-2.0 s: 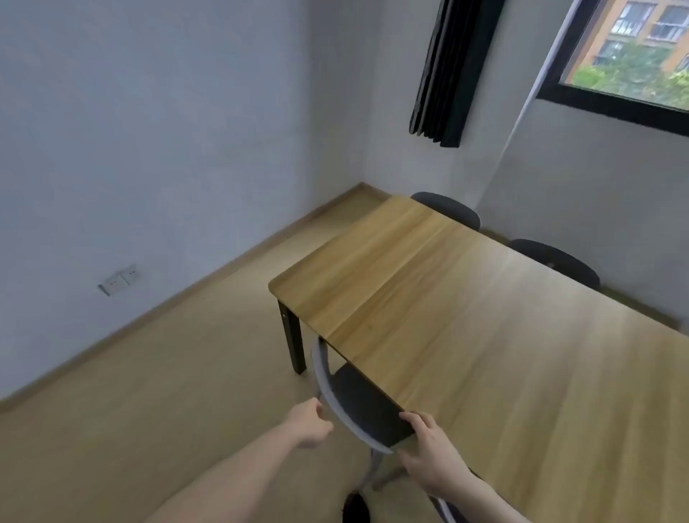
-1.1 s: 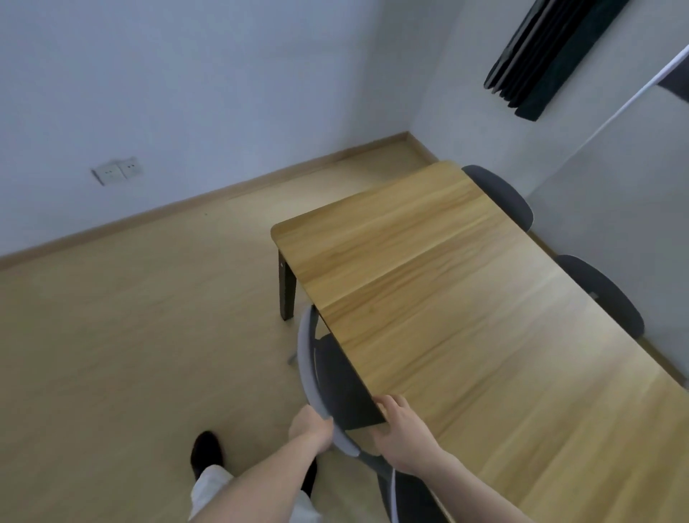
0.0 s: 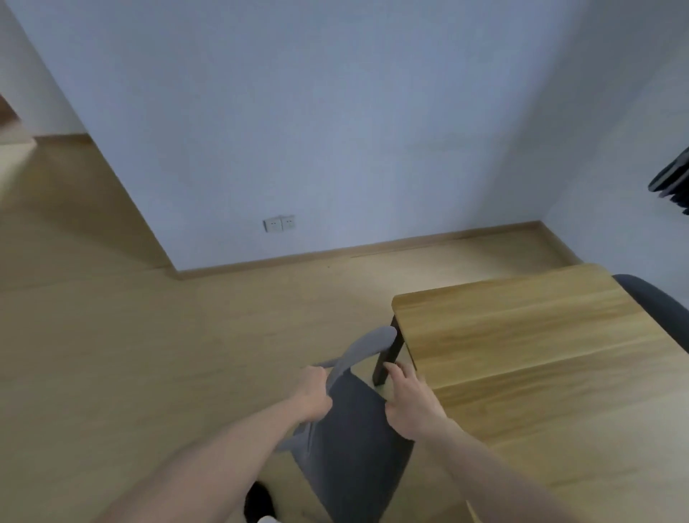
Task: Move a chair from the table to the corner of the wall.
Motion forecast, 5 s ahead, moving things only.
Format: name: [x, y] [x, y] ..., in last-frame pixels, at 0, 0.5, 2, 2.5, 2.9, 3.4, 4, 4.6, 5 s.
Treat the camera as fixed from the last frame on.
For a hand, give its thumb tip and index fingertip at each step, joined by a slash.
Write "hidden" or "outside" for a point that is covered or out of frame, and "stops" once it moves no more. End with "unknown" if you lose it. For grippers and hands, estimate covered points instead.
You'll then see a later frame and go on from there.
gray plastic chair: [350, 426] [239, 374] [203, 245] [185, 245] [185, 238] [194, 232] [200, 234] [204, 239] [201, 239]
left hand: [318, 401]/[317, 405] [211, 318]/[207, 324] [155, 190]/[149, 190] [141, 190]/[135, 191] [143, 185]/[136, 179] [151, 171]/[146, 165] [157, 168]/[158, 164] [156, 167]/[162, 169] [158, 177]/[155, 163]
right hand: [387, 399]/[386, 358] [299, 321]/[290, 281] [218, 179]/[215, 186] [200, 182]/[195, 188] [201, 170]/[194, 175] [209, 160]/[202, 166] [219, 162]/[212, 163] [219, 161]/[215, 165] [214, 169]/[213, 160]

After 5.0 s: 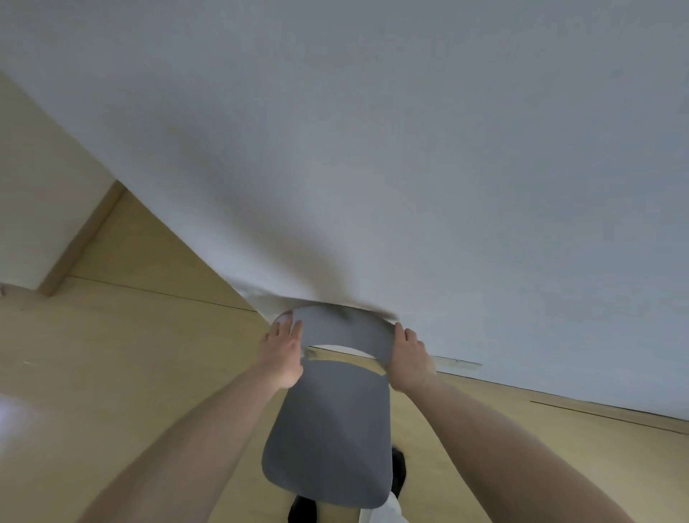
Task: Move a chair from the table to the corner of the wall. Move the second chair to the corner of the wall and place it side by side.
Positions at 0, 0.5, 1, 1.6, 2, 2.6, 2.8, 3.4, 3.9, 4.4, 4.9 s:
left hand: [293, 357]/[296, 315] [288, 406]/[304, 371] outside/[320, 513] outside outside unknown
right hand: [399, 369]/[399, 331] [388, 466]/[392, 416] outside outside unknown

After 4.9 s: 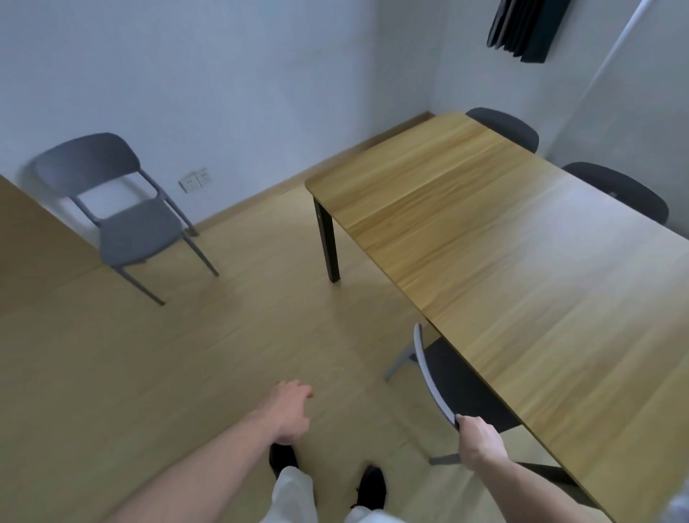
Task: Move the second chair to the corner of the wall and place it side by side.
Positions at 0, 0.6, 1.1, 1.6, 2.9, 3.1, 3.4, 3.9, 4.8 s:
gray plastic chair: [458, 386] [422, 372] [387, 380] [387, 381] [278, 396] [249, 374] [210, 341] [200, 246] [201, 164]
left hand: [305, 412]/[310, 388] [291, 422]/[294, 398] [317, 412]/[311, 384] [341, 389]/[333, 385] [230, 362]/[235, 366] [196, 337]/[202, 341] [162, 298]/[165, 301] [159, 213]/[160, 218] [163, 144]/[164, 150]
right hand: [471, 444]/[456, 434] [380, 394]/[369, 397] [391, 384]/[388, 357] [404, 378]/[396, 349] [323, 315]/[313, 320] [282, 293]/[274, 297] [252, 261]/[243, 263] [236, 188]/[231, 194] [223, 125]/[221, 133]

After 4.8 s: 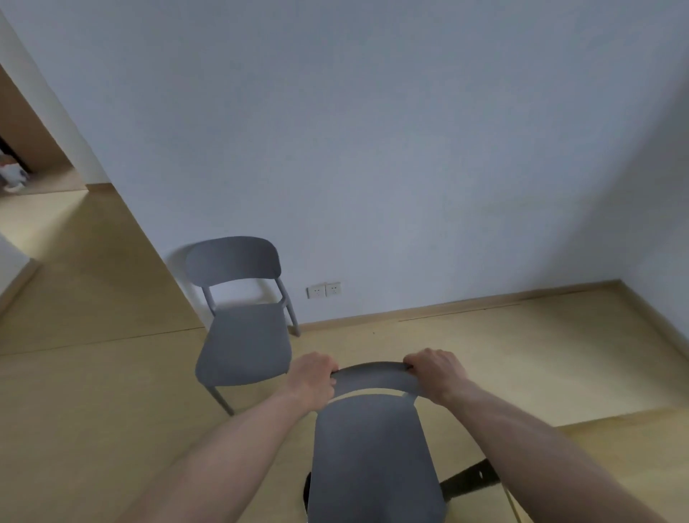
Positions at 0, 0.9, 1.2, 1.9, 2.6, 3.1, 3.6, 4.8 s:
gray plastic chair: [374, 448] [354, 324] [352, 311] [341, 297] [340, 295] [338, 292] [335, 294] [333, 304]
left hand: [329, 375]/[327, 381] [320, 277]/[318, 281] [316, 268]/[318, 268] [299, 250]/[303, 245] [293, 241]/[296, 235] [290, 236]/[294, 230] [286, 236]/[292, 229] [289, 240]/[291, 236]
right hand: [421, 368]/[413, 373] [389, 268]/[377, 273] [381, 253]/[372, 260] [367, 233]/[359, 240] [362, 234]/[361, 229] [368, 230]/[367, 232] [367, 230]/[365, 233] [362, 238]/[360, 230]

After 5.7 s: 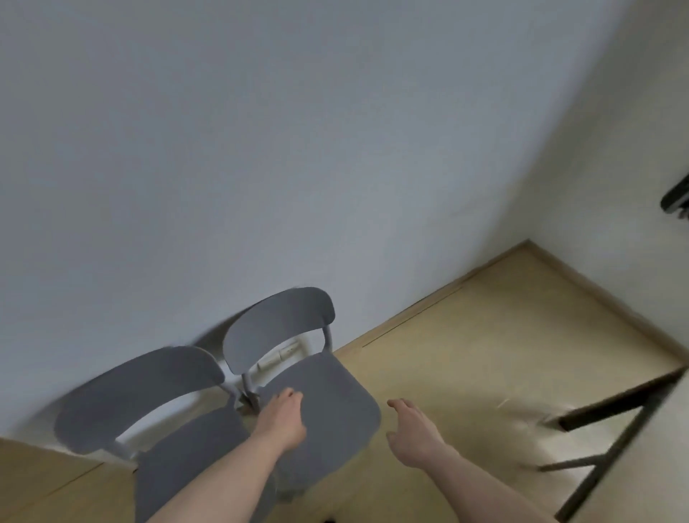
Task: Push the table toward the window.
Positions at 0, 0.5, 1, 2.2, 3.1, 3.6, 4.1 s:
left hand: [298, 419]/[301, 397] outside/[537, 520] outside unknown
right hand: [391, 430]/[390, 401] outside outside unknown

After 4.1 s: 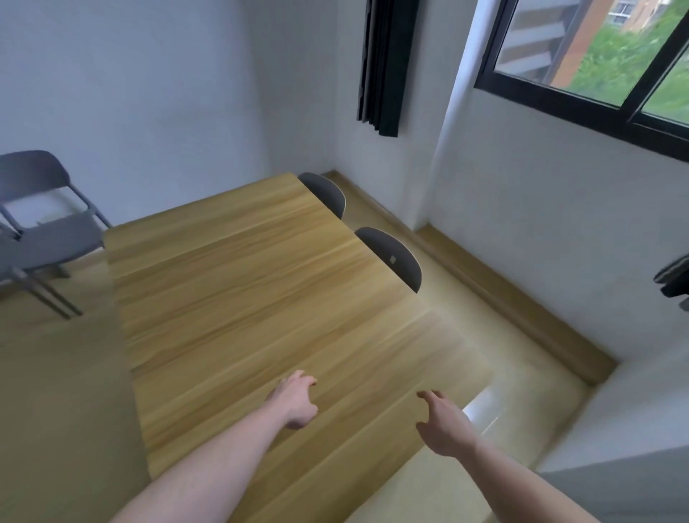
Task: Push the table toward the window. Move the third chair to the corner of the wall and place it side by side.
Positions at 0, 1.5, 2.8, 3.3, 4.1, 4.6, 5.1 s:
gray plastic chair: [391, 257] [391, 257] [390, 254] [409, 252] [415, 253] [425, 227] [453, 185]
left hand: [312, 406]/[314, 380] [446, 299]/[436, 290] [424, 263]/[404, 258] [446, 250]/[427, 243] [408, 225]/[407, 223] [412, 200]/[410, 199] [437, 160]/[431, 160]
right hand: [420, 424]/[421, 391] [527, 270]/[513, 256] [457, 226]/[445, 220] [459, 224]/[447, 222] [441, 241]/[441, 246] [457, 204]/[451, 210] [472, 149]/[466, 152]

